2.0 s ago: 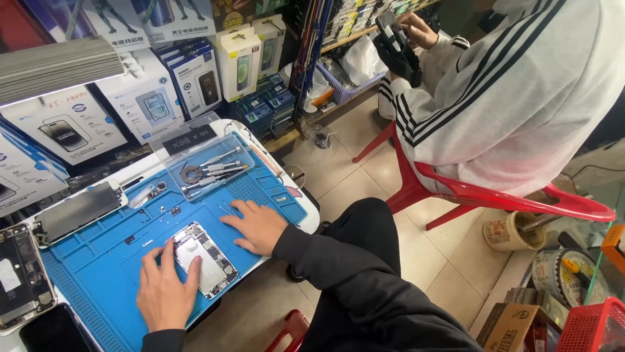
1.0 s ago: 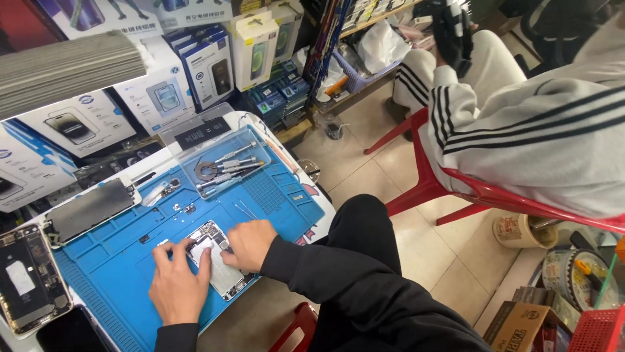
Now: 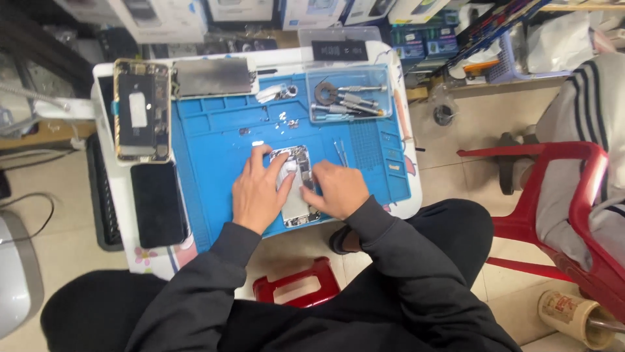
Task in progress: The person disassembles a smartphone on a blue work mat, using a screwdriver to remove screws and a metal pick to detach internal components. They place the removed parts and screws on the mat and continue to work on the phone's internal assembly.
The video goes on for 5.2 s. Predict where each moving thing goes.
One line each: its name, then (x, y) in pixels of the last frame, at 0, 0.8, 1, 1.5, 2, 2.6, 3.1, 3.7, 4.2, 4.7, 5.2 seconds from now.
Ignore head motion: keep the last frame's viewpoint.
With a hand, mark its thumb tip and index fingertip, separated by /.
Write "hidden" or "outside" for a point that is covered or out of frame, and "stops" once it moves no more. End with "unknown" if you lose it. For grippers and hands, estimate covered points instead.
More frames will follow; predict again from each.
opened silver smartphone chassis: (295, 187) (288, 194) (282, 198) (268, 195) (280, 183) (284, 185) stops
curved metal tweezers: (341, 154) (341, 154) (341, 154) (341, 154) (341, 154) (341, 154) (341, 154) (341, 154) (333, 159) (306, 175) (306, 174)
left hand: (291, 175)/(285, 158) (288, 184)/(276, 150) (278, 182)/(258, 149) (261, 186)/(241, 163) (272, 205)/(256, 169) (274, 207)/(269, 177) (277, 207)/(271, 170) (279, 209)/(272, 169) (282, 209)/(275, 168) (289, 207)/(277, 170) (291, 210)/(273, 172)
right hand: (300, 187)/(320, 186) (292, 187)/(308, 182) (287, 191)/(303, 186) (268, 228)/(287, 188) (294, 203)/(294, 164) (302, 266)/(296, 248) (293, 249)/(303, 241) (336, 174)/(339, 176) (327, 162)/(330, 162) (294, 172)/(297, 170) (294, 170)/(293, 170)

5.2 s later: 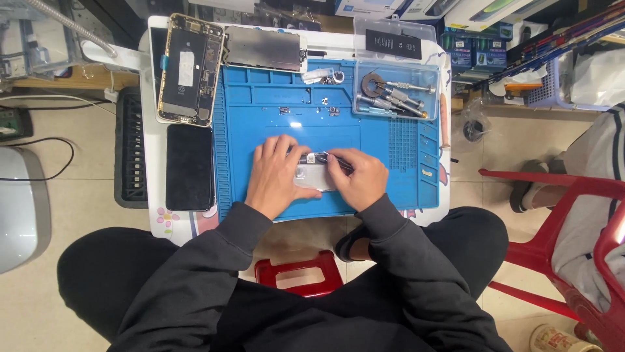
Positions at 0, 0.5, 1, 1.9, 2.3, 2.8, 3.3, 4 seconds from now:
small SIM card tray: hidden hidden hidden hidden hidden (311, 156) (311, 153) (321, 137)
right hand: (330, 155)/(328, 155) (333, 153)/(329, 152) (331, 151)/(328, 151) (326, 150)/(328, 145) (325, 148)/(326, 148) (327, 149)/(325, 150) (336, 155)/(334, 151) (340, 143)/(333, 142)

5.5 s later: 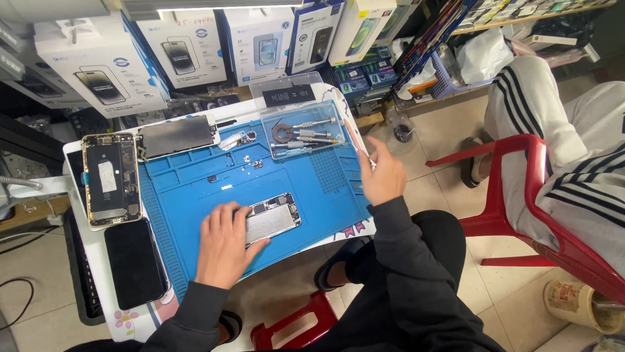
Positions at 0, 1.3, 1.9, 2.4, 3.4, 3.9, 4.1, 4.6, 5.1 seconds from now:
curved metal tweezers: (370, 161) (327, 168) stops
left hand: (266, 241)/(248, 212) (261, 238)/(247, 209) (265, 242)/(250, 209) (262, 239)/(248, 209) (250, 250)/(241, 221) (256, 241)/(241, 220) (266, 239)/(249, 220) stops
right hand: (360, 153)/(369, 142) (299, 201)/(302, 186) (279, 239)/(289, 223) (281, 242)/(292, 229) (347, 284)/(342, 247) (340, 289)/(334, 262) (337, 296)/(335, 270) (318, 287)/(314, 290) (326, 132)/(323, 129)

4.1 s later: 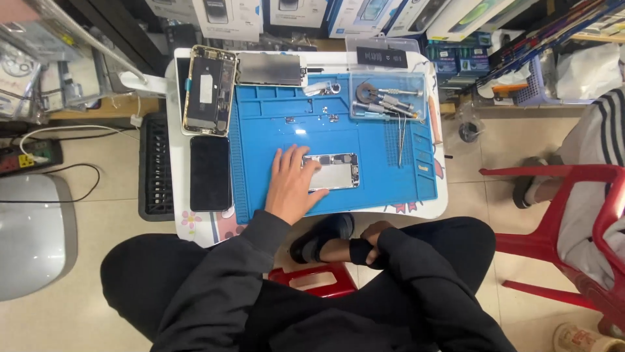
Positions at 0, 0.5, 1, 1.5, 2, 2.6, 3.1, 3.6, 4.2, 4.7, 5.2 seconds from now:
silver precision screwdriver: (398, 93) (398, 93) (398, 93) (398, 93) (397, 90) (399, 96) (365, 132) (349, 144) (339, 148) (329, 145) (327, 147)
left hand: (326, 192)/(316, 170) (323, 189)/(320, 170) (327, 192)/(326, 161) (332, 187)/(328, 164) (329, 190)/(322, 160) (319, 189)/(317, 164) (323, 185)/(320, 162) (326, 186)/(320, 163) stops
right hand: (365, 266)/(367, 243) (362, 249)/(357, 251) (415, 105)/(413, 101) (400, 100)/(400, 98) (404, 102)/(409, 97) (404, 100)/(407, 95) (360, 133)/(361, 131) (334, 145)/(338, 141) (331, 150)/(333, 145) (323, 148)/(324, 138) (321, 150)/(321, 139)

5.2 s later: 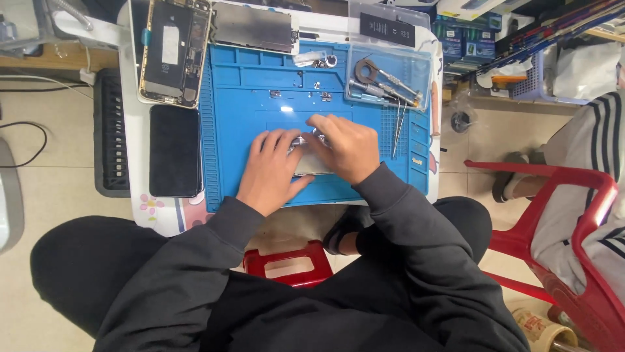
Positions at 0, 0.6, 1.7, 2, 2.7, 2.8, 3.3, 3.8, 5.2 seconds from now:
silver precision screwdriver: (314, 131) (317, 132) (319, 133) (319, 133) (319, 132) (320, 130) (330, 123) (431, 79) (396, 78)
left hand: (311, 175)/(303, 152) (310, 176)/(305, 150) (309, 175)/(305, 150) (309, 175)/(305, 150) (309, 175)/(306, 149) (310, 176)/(307, 149) (310, 176)/(306, 150) (320, 181)/(308, 139) (312, 174)/(302, 129)
right hand: (308, 134)/(310, 122) (325, 124)/(311, 111) (318, 129)/(313, 109) (320, 126)/(313, 108) (329, 128)/(316, 107) (320, 132)/(314, 104) (319, 128)/(328, 97) (422, 69)/(438, 76) (413, 104)/(409, 103)

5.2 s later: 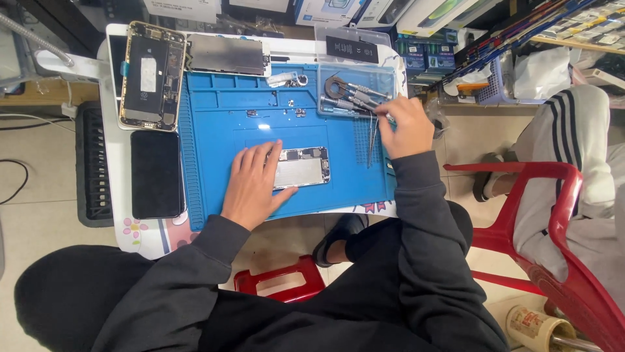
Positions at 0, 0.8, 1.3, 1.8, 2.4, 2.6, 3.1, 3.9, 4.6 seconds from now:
curved metal tweezers: (372, 142) (378, 141) (348, 141) (315, 149) (311, 154) (310, 156) (304, 154) (327, 151) (362, 155)
right hand: (383, 115)/(378, 114) (363, 139)/(366, 135) (328, 138)/(329, 140) (299, 148)/(298, 151) (299, 153)/(299, 155) (298, 154)/(297, 156) (294, 152)/(295, 154) (311, 146)/(309, 150) (346, 149)/(344, 152)

